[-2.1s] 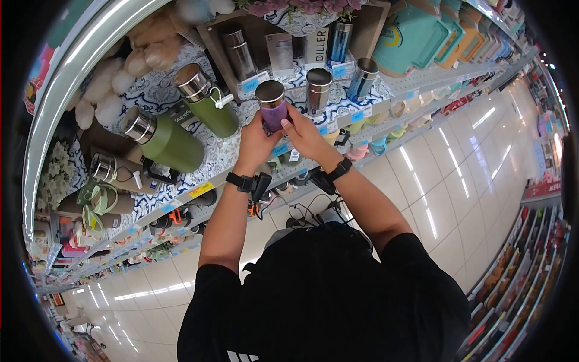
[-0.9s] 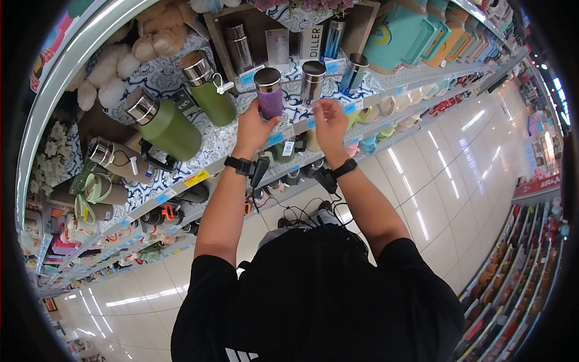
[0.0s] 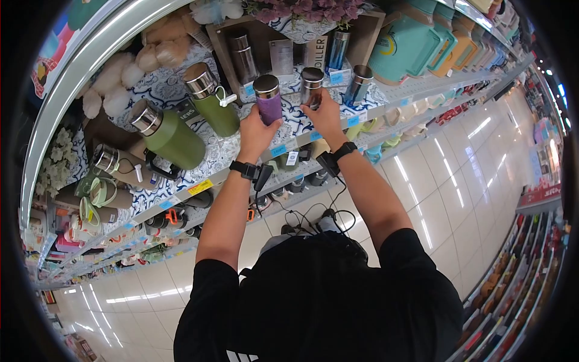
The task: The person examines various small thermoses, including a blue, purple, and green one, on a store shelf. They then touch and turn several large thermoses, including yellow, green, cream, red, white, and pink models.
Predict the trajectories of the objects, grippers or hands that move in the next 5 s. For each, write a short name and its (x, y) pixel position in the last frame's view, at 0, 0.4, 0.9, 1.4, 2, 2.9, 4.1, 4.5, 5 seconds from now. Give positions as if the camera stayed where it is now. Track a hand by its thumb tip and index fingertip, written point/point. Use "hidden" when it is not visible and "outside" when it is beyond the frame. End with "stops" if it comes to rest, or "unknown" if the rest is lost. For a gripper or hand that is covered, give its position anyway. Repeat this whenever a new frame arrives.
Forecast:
left hand: (281, 121)/(265, 108) (280, 118)/(264, 105) (271, 134)/(245, 107) (269, 137)/(250, 110) (269, 136)/(251, 110) (215, 204)/(216, 201) (254, 206)/(253, 199) (232, 134)/(198, 120) (235, 121)/(203, 112)
right hand: (303, 107)/(314, 96) (303, 110)/(314, 97) (331, 120)/(345, 103) (345, 105)/(363, 94) (345, 98)/(361, 89) (388, 147)/(386, 144) (391, 206)/(387, 205) (399, 202)/(396, 199) (361, 175)/(357, 171)

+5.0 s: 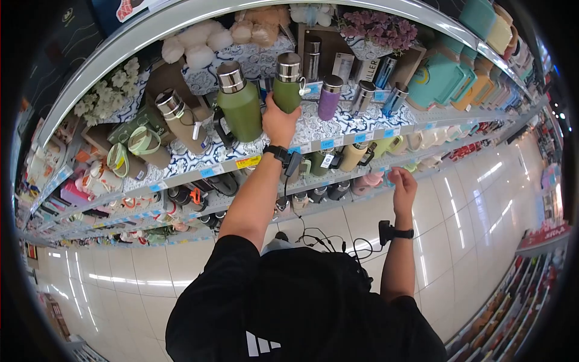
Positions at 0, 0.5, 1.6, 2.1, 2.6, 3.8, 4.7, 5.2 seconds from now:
slim green thermos with steel cap: (287, 85) (298, 118) (312, 108) (310, 117) (311, 128) (293, 92) stops
left hand: (300, 108)/(273, 94) (294, 148)/(302, 125) (313, 141)/(292, 113) (307, 144)/(298, 127) (330, 160)/(315, 134) (305, 119)/(286, 102) (302, 129)/(283, 112) (231, 197)/(229, 194)
right hand: (396, 172)/(392, 170) (336, 137)/(325, 132) (333, 120)/(322, 107) (330, 135)/(319, 113) (330, 148)/(321, 123) (309, 127)/(310, 104) (305, 130)/(307, 107) (315, 136)/(313, 117)

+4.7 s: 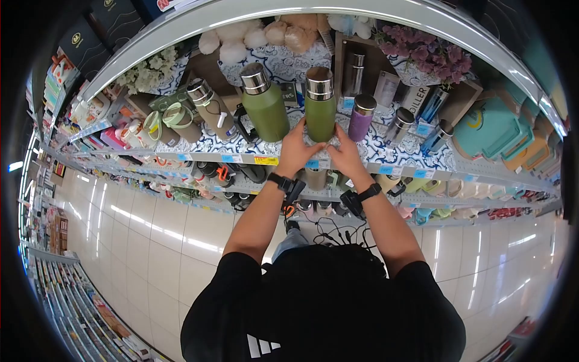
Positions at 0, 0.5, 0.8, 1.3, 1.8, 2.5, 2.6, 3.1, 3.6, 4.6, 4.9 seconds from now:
left hand: (323, 144)/(308, 122) (240, 187)/(240, 184) (237, 157)/(235, 152) (247, 130)/(243, 129) (247, 131)/(248, 129) (242, 134)/(245, 128) (241, 134)/(244, 128) (247, 139)/(243, 129) (243, 131)/(241, 122) (259, 145)/(257, 129) (253, 129)/(256, 123)
right hand: (328, 146)/(337, 122) (333, 155)/(337, 135) (329, 163)/(325, 155) (270, 137)/(282, 111) (253, 124)/(283, 95) (255, 133)/(283, 100) (254, 135)/(279, 102) (250, 137)/(278, 102) (256, 130)/(278, 100) (253, 136)/(286, 91) (251, 131)/(286, 89)

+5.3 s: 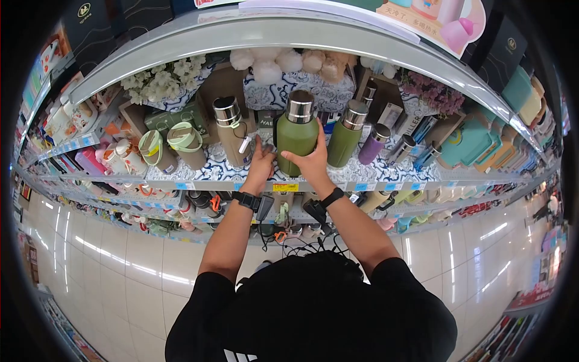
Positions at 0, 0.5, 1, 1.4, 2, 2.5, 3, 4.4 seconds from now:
left hand: (273, 155)/(258, 137) (283, 167)/(276, 145) (276, 154)/(273, 143) (276, 152)/(274, 140) (276, 157)/(272, 146) (202, 217)/(205, 215) (215, 193)/(215, 183) (244, 168)/(238, 144)
right hand: (283, 155)/(316, 120) (286, 164)/(314, 128) (283, 163)/(306, 133) (282, 157)/(308, 130) (281, 161)/(307, 133) (305, 182)/(307, 168) (260, 175)/(259, 158) (246, 159)/(258, 139)

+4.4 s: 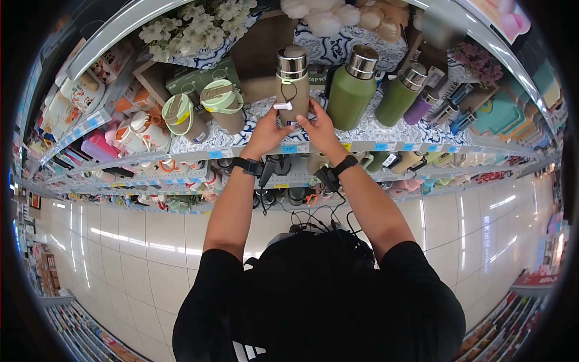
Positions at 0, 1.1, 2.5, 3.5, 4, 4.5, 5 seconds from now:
left hand: (294, 129)/(283, 102) (296, 130)/(280, 102) (245, 290)/(245, 288) (205, 297)/(204, 295) (192, 261)/(193, 260) (183, 163)/(178, 148) (203, 133)/(185, 118)
right hand: (296, 118)/(306, 96) (299, 117)/(304, 98) (375, 236)/(372, 236) (344, 278)/(343, 278) (265, 194)/(269, 183) (241, 132)/(247, 117) (223, 132)/(243, 107)

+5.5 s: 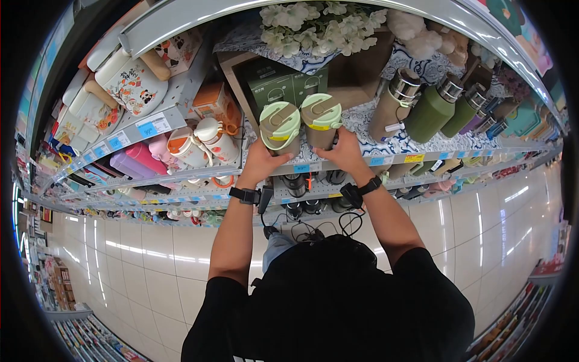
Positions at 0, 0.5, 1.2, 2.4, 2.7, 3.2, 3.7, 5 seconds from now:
left hand: (291, 154)/(282, 133) (292, 161)/(281, 139) (296, 155)/(280, 137) (297, 154)/(277, 137) (297, 155)/(278, 137) (258, 223)/(253, 218) (256, 299)/(256, 300) (320, 352)/(322, 349)
right hand: (316, 150)/(328, 127) (318, 154)/(330, 126) (320, 153)/(329, 126) (319, 151)/(329, 126) (319, 151)/(329, 126) (348, 173)/(352, 159) (385, 270)/(385, 272) (443, 325)/(435, 323)

